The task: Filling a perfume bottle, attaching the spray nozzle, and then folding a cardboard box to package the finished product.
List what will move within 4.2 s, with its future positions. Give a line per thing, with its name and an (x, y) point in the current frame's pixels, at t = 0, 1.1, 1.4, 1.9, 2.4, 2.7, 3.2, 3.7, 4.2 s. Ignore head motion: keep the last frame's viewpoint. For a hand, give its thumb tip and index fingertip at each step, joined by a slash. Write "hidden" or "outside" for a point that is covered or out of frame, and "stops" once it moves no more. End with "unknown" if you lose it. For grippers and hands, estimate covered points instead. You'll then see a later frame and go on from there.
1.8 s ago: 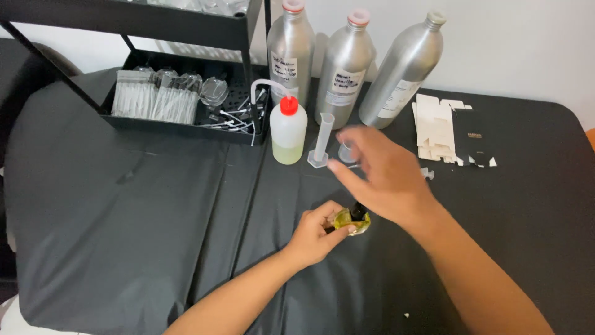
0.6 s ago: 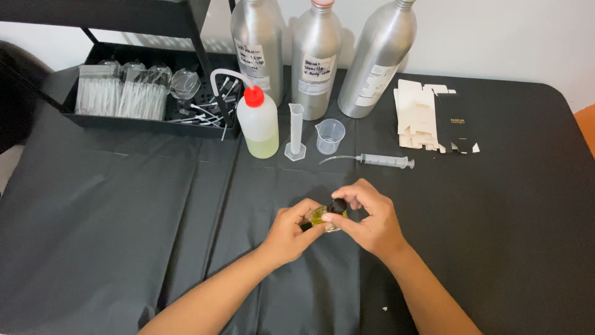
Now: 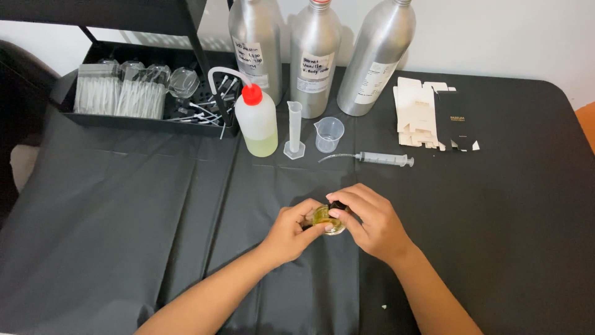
glass perfume bottle with black spray nozzle: (329, 219) (329, 219) (324, 213) (328, 217) (335, 227) (335, 229) (329, 221) (353, 211) (383, 205)
left hand: (328, 226)/(327, 220) (329, 226)/(328, 220) (328, 221)/(325, 216) (330, 226)/(327, 221) (337, 233)/(340, 219) (332, 234)/(338, 205) (334, 223)/(324, 214) (323, 211)/(307, 215) (318, 205)/(305, 221)
right hand: (333, 208)/(329, 198) (336, 214)/(325, 201) (331, 209)/(323, 198) (327, 212)/(330, 200) (337, 211)/(331, 208) (343, 204)/(330, 204) (336, 213)/(320, 203) (370, 181)/(339, 192) (397, 179)/(375, 187)

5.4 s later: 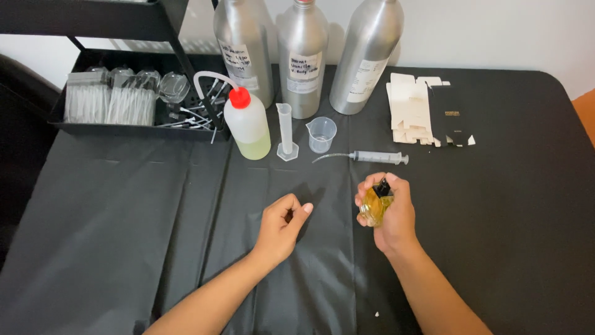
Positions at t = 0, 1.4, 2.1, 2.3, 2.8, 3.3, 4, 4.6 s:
glass perfume bottle with black spray nozzle: (376, 204) (379, 202) (386, 200) (387, 199) (388, 200) (387, 200) (388, 201) (344, 212)
left hand: (308, 203)/(297, 223) (305, 201)/(297, 221) (303, 201)/(295, 222) (303, 201)/(295, 220) (303, 201)/(297, 220) (303, 200)/(296, 220) (303, 201)/(296, 220) (313, 212)/(312, 206)
right hand: (390, 175)/(367, 188) (395, 175)/(371, 187) (400, 175)/(380, 185) (405, 173)/(381, 184) (402, 175)/(382, 185) (404, 174)/(381, 184) (403, 175)/(382, 185) (343, 210)/(339, 185)

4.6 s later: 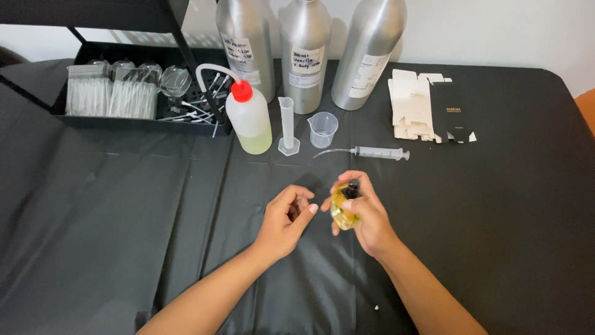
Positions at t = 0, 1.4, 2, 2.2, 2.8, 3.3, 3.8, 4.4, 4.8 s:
glass perfume bottle with black spray nozzle: (345, 207) (352, 193) (322, 209) (320, 204) (316, 201) (315, 199) (314, 199) (309, 194) (302, 190)
white cardboard perfume box: (412, 104) (412, 104) (412, 104) (412, 104) (412, 104) (410, 95) (418, 84) (386, 150) (382, 163)
left hand: (314, 206)/(312, 200) (281, 180)/(298, 167) (317, 212)/(316, 201) (310, 203)/(309, 194) (308, 202)/(304, 195) (306, 200)/(303, 194) (307, 199)/(304, 194) (307, 201)/(309, 189) (300, 199)/(302, 184)
right hand: (344, 204)/(340, 180) (360, 181)/(348, 170) (324, 194)/(326, 192) (336, 182)/(340, 175) (440, 113)/(459, 105) (397, 109)/(430, 95) (401, 108)/(442, 86) (367, 189)/(380, 147) (357, 206)/(367, 153)

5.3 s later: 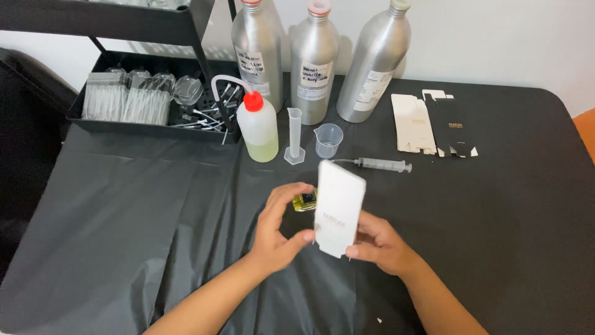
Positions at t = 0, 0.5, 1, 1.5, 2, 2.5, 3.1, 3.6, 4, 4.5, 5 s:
white cardboard perfume box: (337, 210) (321, 223) (321, 224) (322, 224) (321, 221) (326, 226) (326, 221) (326, 223) (312, 231) (286, 219) (334, 249)
left hand: (317, 236)/(307, 189) (315, 225)/(314, 212) (315, 226)/(319, 212) (315, 224)/(320, 212) (315, 222)/(317, 209) (321, 227)/(322, 217) (320, 222)/(324, 215) (328, 230)/(325, 206) (337, 263)/(316, 208) (270, 219)/(294, 194) (281, 245)/(298, 214)
right hand: (348, 251)/(334, 214) (337, 243)/(320, 232) (337, 237)/(327, 237) (338, 233)/(335, 244) (338, 231)/(340, 243) (341, 235)/(350, 246) (338, 230)/(355, 243) (337, 237)/(348, 245) (318, 261)/(317, 218) (309, 274)/(323, 220) (368, 264)/(365, 243)

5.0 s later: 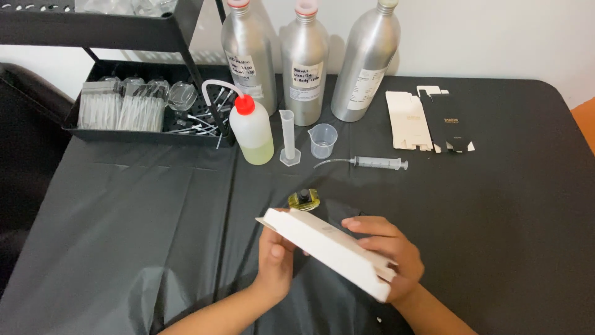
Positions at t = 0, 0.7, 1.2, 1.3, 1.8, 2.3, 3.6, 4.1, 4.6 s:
white cardboard perfume box: (327, 251) (328, 255) (326, 258) (326, 258) (326, 262) (328, 262) (316, 240) (329, 243) (344, 247)
left hand: (275, 249)/(293, 217) (310, 259)/(306, 242) (310, 256)/(303, 232) (311, 256)/(305, 231) (312, 255)/(313, 235) (314, 255)/(315, 242) (325, 257)/(293, 235) (330, 267)/(317, 240) (316, 273)/(335, 263)
right hand: (362, 266)/(359, 244) (344, 259)/(359, 237) (345, 254)/(352, 235) (346, 254)/(351, 236) (345, 255)/(347, 241) (344, 254)/(345, 245) (332, 246)/(339, 230) (345, 262)/(342, 227) (319, 277)/(347, 221)

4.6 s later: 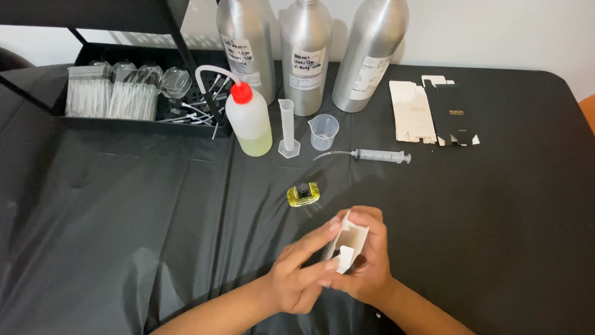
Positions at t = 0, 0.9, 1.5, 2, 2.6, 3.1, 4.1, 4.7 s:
white cardboard perfume box: (347, 246) (325, 265) (321, 271) (321, 274) (321, 271) (332, 268) (327, 262) (324, 268)
left hand: (317, 272)/(338, 262) (308, 256)/(310, 246) (306, 260)/(288, 233) (315, 262)/(295, 228) (317, 260)/(305, 244) (325, 278)/(315, 274) (326, 274)/(316, 262) (319, 277)/(296, 270)
right hand: (320, 276)/(350, 218) (345, 261)/(346, 251) (343, 262)/(357, 241) (333, 271)/(365, 241) (336, 268)/(357, 241) (356, 266)/(339, 262) (339, 252)/(343, 254) (355, 283)/(334, 265)

